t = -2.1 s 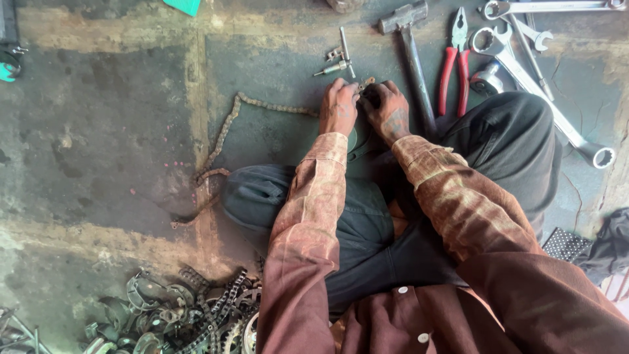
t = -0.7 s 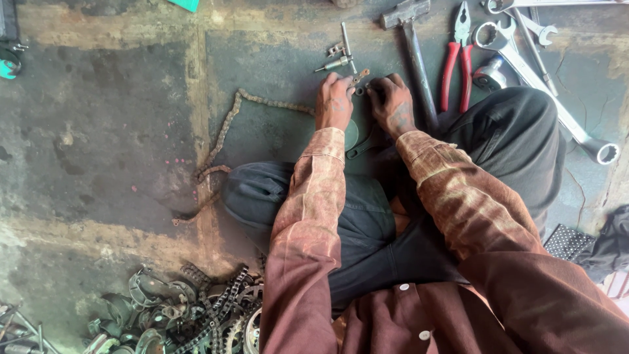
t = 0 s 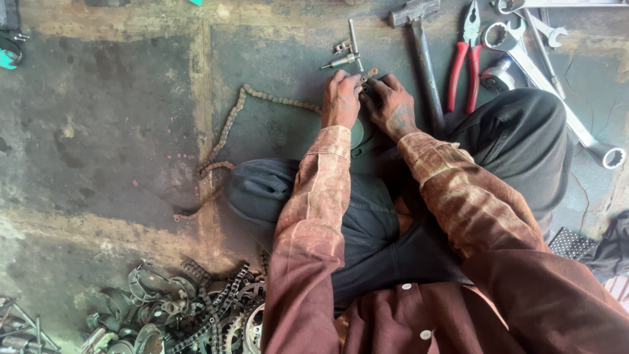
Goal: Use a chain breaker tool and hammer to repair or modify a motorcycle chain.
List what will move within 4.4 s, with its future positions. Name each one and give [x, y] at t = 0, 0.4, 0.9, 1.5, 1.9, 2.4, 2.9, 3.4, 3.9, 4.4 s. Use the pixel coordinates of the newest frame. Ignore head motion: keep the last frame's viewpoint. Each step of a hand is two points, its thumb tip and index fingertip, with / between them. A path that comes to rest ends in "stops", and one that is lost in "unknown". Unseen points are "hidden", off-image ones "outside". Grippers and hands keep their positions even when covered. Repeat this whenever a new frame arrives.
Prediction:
T-handle chain breaker tool: [351, 54] [351, 54] [351, 54] [351, 54] [351, 54] [351, 54] [351, 54] [353, 47] [344, 61] [349, 78]
left hand: [359, 87]/[359, 76] [359, 88]/[359, 77] [359, 88]/[359, 77] [357, 88]/[358, 82] [358, 88]/[358, 84] [355, 88]/[356, 82] [357, 91]/[358, 81] [346, 63]/[344, 49] [331, 69]/[329, 59] [355, 86]/[348, 70]
right hand: [363, 97]/[368, 82] [364, 97]/[366, 86] [364, 96]/[367, 84] [367, 94]/[372, 83] [378, 84]/[372, 72] [374, 84]/[371, 74] [375, 84]/[371, 74] [377, 88]/[372, 79] [375, 91]/[374, 90] [377, 95]/[373, 87]

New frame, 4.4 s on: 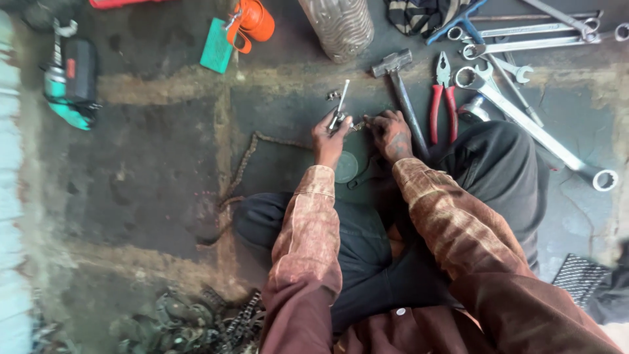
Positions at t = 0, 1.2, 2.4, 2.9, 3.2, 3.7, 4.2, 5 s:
T-handle chain breaker tool: [339, 111] [351, 111] [357, 113] stops
metal hammer: [403, 95] [403, 95] [403, 95] [407, 87] [413, 75] [376, 126] [362, 138] [357, 139]
left hand: [349, 119]/[343, 107] [363, 118]/[360, 105] [362, 120]/[358, 109] [363, 119]/[358, 113] [365, 117]/[361, 111] [360, 116]/[358, 108] stops
right hand: [370, 126]/[365, 119] [370, 123]/[370, 121] [382, 123]/[371, 114] [406, 117]/[419, 101] [409, 93]/[408, 97] [376, 160]/[395, 119] [366, 164]/[376, 131] [365, 162]/[371, 132]

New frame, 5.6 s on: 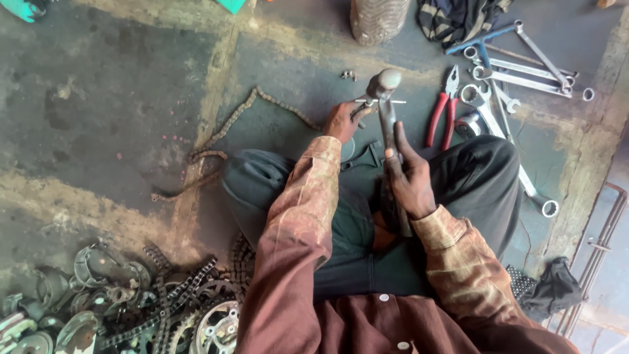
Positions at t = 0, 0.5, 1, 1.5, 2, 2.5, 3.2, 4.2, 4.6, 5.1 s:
metal hammer: [388, 123] [392, 121] [384, 121] [395, 118] [397, 118] [395, 116] [384, 123] [420, 76] [412, 82] [405, 79]
right hand: [387, 152]/[397, 122] [388, 151]/[401, 121] [383, 151]/[394, 121] [391, 148]/[404, 118] [394, 147]/[407, 118] [395, 148]/[406, 117] [387, 145]/[397, 118] [411, 99]/[432, 77] [405, 102]/[425, 76] [413, 101]/[425, 64]

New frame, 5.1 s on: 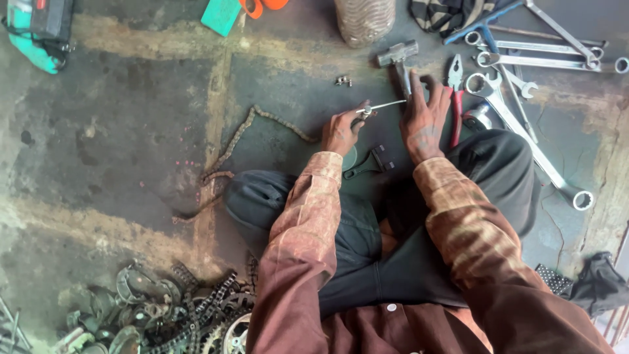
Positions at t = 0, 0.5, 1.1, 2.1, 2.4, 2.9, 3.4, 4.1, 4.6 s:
rusty motorcycle chain: [255, 109] [252, 104] [254, 105] [268, 111] [261, 112] [261, 110] [255, 114] [247, 117] [245, 115]
T-handle chain breaker tool: [370, 110] [362, 112] [363, 111] [391, 123] stops
red-handled pliers: [455, 92] [455, 92] [455, 92] [455, 92] [446, 92] [455, 87] [393, 143] [375, 150] [375, 149]
left hand: [363, 122]/[367, 99] [360, 122]/[362, 105] [362, 120]/[358, 113] [355, 109]/[358, 104] [346, 113]/[350, 111] [357, 124]/[353, 112] [353, 126]/[354, 114] stops
right hand: [410, 108]/[415, 70] [374, 115]/[363, 99] [372, 117]/[363, 105] [409, 107]/[415, 104] [420, 111]/[449, 92] [438, 98]/[456, 96] [395, 153]/[384, 156] [373, 166]/[369, 154] [370, 172]/[375, 172]

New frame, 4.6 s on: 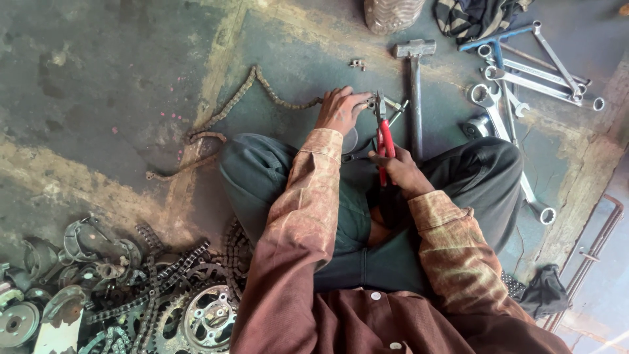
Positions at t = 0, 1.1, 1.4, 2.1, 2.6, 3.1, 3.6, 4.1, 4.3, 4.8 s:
rusty motorcycle chain: [255, 68] [261, 62] [263, 59] [261, 67] [266, 87] [269, 90] [275, 105] [235, 133] stops
left hand: [363, 106]/[370, 94] [381, 136]/[355, 107] [384, 136]/[356, 111] [374, 120]/[355, 116] [373, 122]/[356, 111] [382, 132]/[355, 126] [389, 132]/[363, 119] [384, 124]/[356, 101] [375, 108]/[360, 99] [368, 106]/[361, 98]
right hand: [373, 153]/[377, 154] [381, 172]/[376, 151] [380, 175]/[375, 153] [382, 170]/[381, 153] [388, 165]/[381, 146] [381, 169]/[387, 146] [375, 165]/[395, 137] [382, 162]/[381, 142] [386, 163]/[379, 133] [380, 150]/[380, 130]

